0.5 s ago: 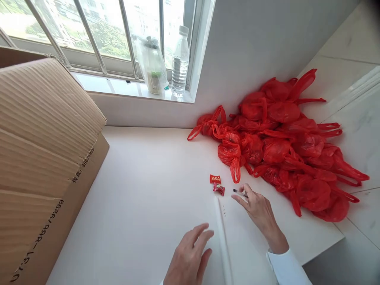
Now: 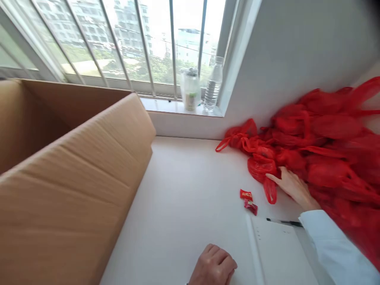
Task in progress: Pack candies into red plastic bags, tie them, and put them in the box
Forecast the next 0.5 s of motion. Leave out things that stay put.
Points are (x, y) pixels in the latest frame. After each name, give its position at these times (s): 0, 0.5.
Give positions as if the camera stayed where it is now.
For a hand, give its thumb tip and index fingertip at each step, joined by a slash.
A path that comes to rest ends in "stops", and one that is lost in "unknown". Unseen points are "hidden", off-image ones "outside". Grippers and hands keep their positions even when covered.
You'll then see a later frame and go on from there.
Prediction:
tied red plastic bag: (261, 168) (211, 192)
left hand: (228, 260)/(232, 273) (187, 245)/(190, 232)
right hand: (269, 175)/(276, 175) (220, 203)/(219, 194)

